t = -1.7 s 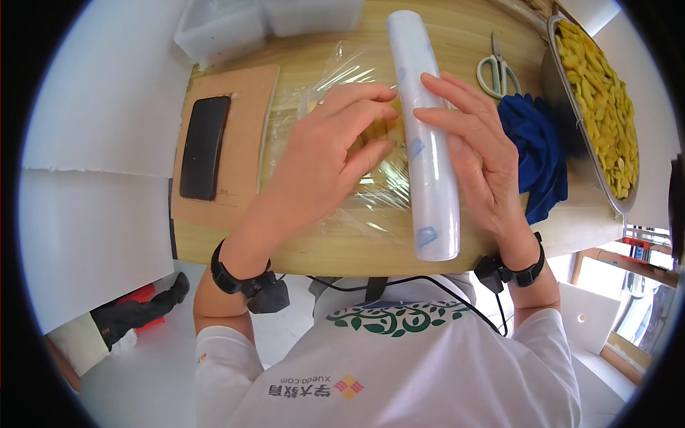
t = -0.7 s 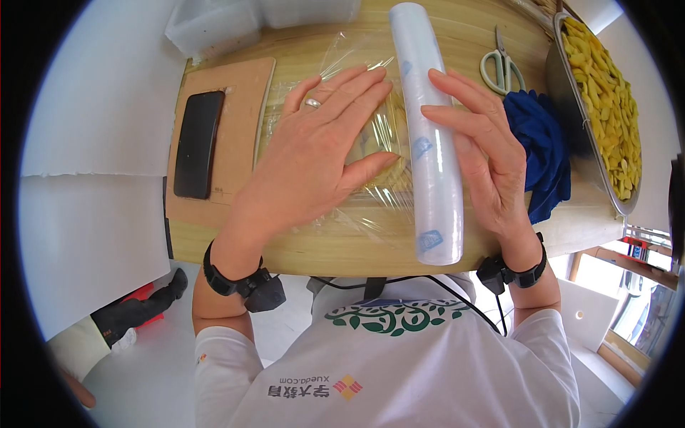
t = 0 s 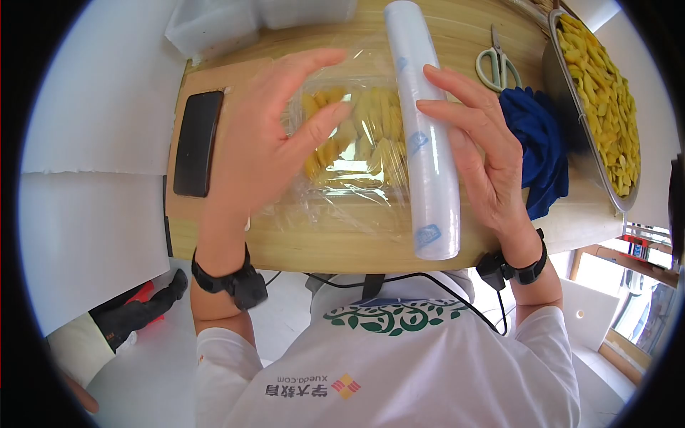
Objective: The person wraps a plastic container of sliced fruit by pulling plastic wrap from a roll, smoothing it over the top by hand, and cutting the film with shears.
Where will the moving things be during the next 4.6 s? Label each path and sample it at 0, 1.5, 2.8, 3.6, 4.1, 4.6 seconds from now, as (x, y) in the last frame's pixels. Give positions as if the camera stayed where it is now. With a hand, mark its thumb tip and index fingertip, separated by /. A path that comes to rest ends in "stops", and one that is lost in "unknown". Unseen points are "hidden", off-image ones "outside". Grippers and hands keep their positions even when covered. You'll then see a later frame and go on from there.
roll of plastic wrap: (425, 127) (445, 126) (448, 128) (447, 123) (453, 123) (461, 124)
left hand: (344, 123)/(344, 60) (402, 172)/(400, 87) (394, 159)/(404, 96) (406, 157)/(423, 95) (405, 155)/(418, 88) (404, 152)/(414, 87)
right hand: (460, 130)/(429, 109) (470, 144)/(449, 123) (472, 142)/(447, 121) (472, 143)/(450, 120) (475, 144)/(463, 121) (480, 146)/(469, 109)

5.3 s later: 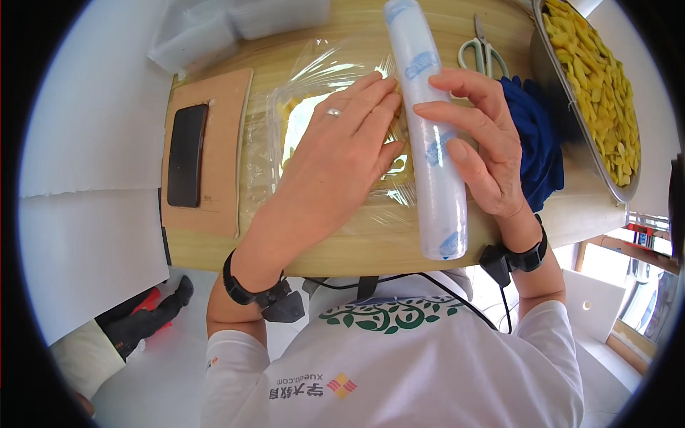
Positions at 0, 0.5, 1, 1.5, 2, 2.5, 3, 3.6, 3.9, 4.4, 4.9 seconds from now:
roll of plastic wrap: (432, 124) (437, 124) (443, 124) (448, 124) (449, 124) (449, 123) (453, 122) (456, 129) (454, 129) (450, 132) (448, 131)
left hand: (397, 145)/(407, 96) (398, 153)/(411, 88) (396, 151)/(403, 86) (408, 159)/(426, 126) (408, 164)/(419, 102) (412, 173)/(415, 87) (412, 180)/(416, 86) (428, 171)/(435, 94) (428, 171)/(436, 95) (428, 171)/(441, 106) (430, 170)/(438, 95)
right hand: (449, 146)/(429, 113) (458, 145)/(440, 111) (468, 144)/(451, 110) (460, 131)/(458, 108) (459, 126)/(461, 106) (456, 123)/(466, 105) (455, 118)/(472, 107) (468, 116)/(476, 104) (464, 116)/(471, 104) (457, 117)/(465, 103) (452, 115)/(463, 102)

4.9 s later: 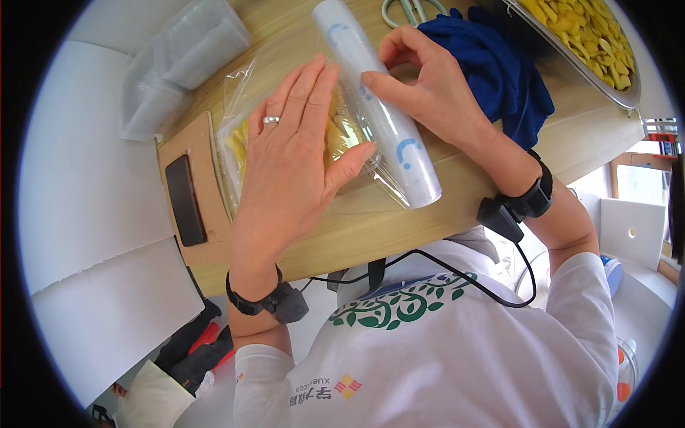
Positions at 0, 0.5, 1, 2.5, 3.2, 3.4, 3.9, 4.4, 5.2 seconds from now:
roll of plastic wrap: (380, 100) (378, 101) (377, 103) (381, 107) (389, 104) (390, 104) (394, 102) (402, 99) (396, 101)
clear container of sliced fruit: (295, 142) (295, 142) (295, 142) (295, 142) (298, 145) (299, 147) (299, 147) (297, 148) (275, 156)
right hand: (372, 82)/(388, 62) (371, 82)/(387, 62) (371, 83)/(385, 66) (378, 89)/(366, 61) (389, 78)/(377, 49) (389, 80)/(366, 59) (394, 80)/(378, 56) (408, 77)/(392, 45) (392, 86)/(371, 56)

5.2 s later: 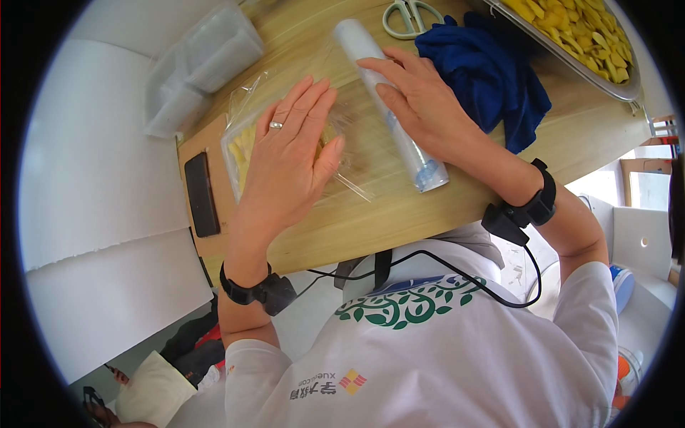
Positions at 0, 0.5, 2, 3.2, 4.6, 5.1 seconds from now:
roll of plastic wrap: (393, 103) (403, 97) (412, 87) (415, 84) stops
pale-handled shears: (410, 13) (410, 13) (410, 13) (410, 13) outside (444, 50)
right hand: (388, 89)/(369, 62) (400, 82)/(394, 50) (416, 83)/(408, 42) (419, 82)/(414, 40) (400, 6)/outside (478, 84)/(454, 63)

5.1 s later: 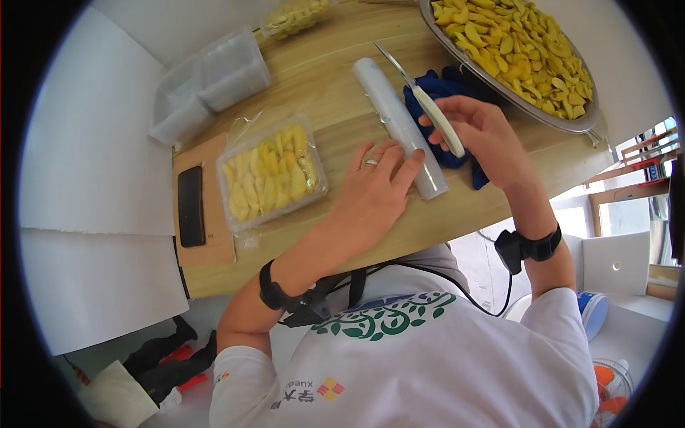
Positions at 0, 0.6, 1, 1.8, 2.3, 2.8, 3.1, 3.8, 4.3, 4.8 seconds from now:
roll of plastic wrap: (401, 126) (406, 125) (404, 126) (404, 127) (407, 123) (416, 123) stops
pale-handled shears: (424, 101) (428, 110) (483, 152) (433, 95) (401, 88) (424, 87) (426, 88) (443, 111) (471, 233) (453, 250)
dark blue cloth: (447, 116) (447, 116) (484, 130) (534, 151) (517, 155) stops
left hand: (406, 195)/(426, 155) (403, 195)/(432, 151) (398, 192)/(428, 152) (344, 136)/(354, 103) (344, 135)/(338, 108) (344, 135)/(335, 109) (343, 131)/(336, 105) (393, 240)/(403, 229) (384, 198)/(393, 183) (389, 193)/(413, 197)
right hand: (447, 127)/(430, 111) (442, 136)/(456, 113) (491, 170)/(506, 155) (440, 116)/(459, 96) (403, 106)/(424, 89) (424, 101)/(442, 91) (426, 99)/(443, 90) (441, 126)/(457, 112) (475, 242)/(471, 247) (455, 254)/(452, 267)

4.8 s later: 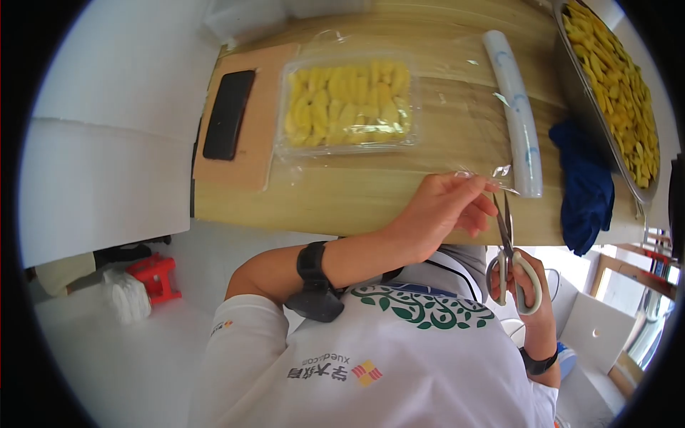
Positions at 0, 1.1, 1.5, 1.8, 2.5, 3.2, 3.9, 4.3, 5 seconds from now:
pale-handled shears: (510, 257) (517, 251) (516, 245) (512, 258) (523, 248) (517, 224) (525, 213) (524, 207) (547, 280)
left hand: (482, 174)/(498, 188) (487, 170)/(488, 177) (485, 174)/(485, 182) (486, 173)/(487, 184) (499, 174)/(497, 181) (497, 177)/(494, 180) (503, 178)/(500, 178) (502, 180)/(500, 177) (473, 165)/(484, 184)
right hand: (516, 263)/(500, 272) (525, 262)/(505, 272) (527, 258)/(504, 266) (519, 275)/(506, 280) (534, 262)/(508, 272) (532, 221)/(506, 247) (536, 216)/(511, 237) (538, 213)/(515, 239) (543, 303)/(551, 290)

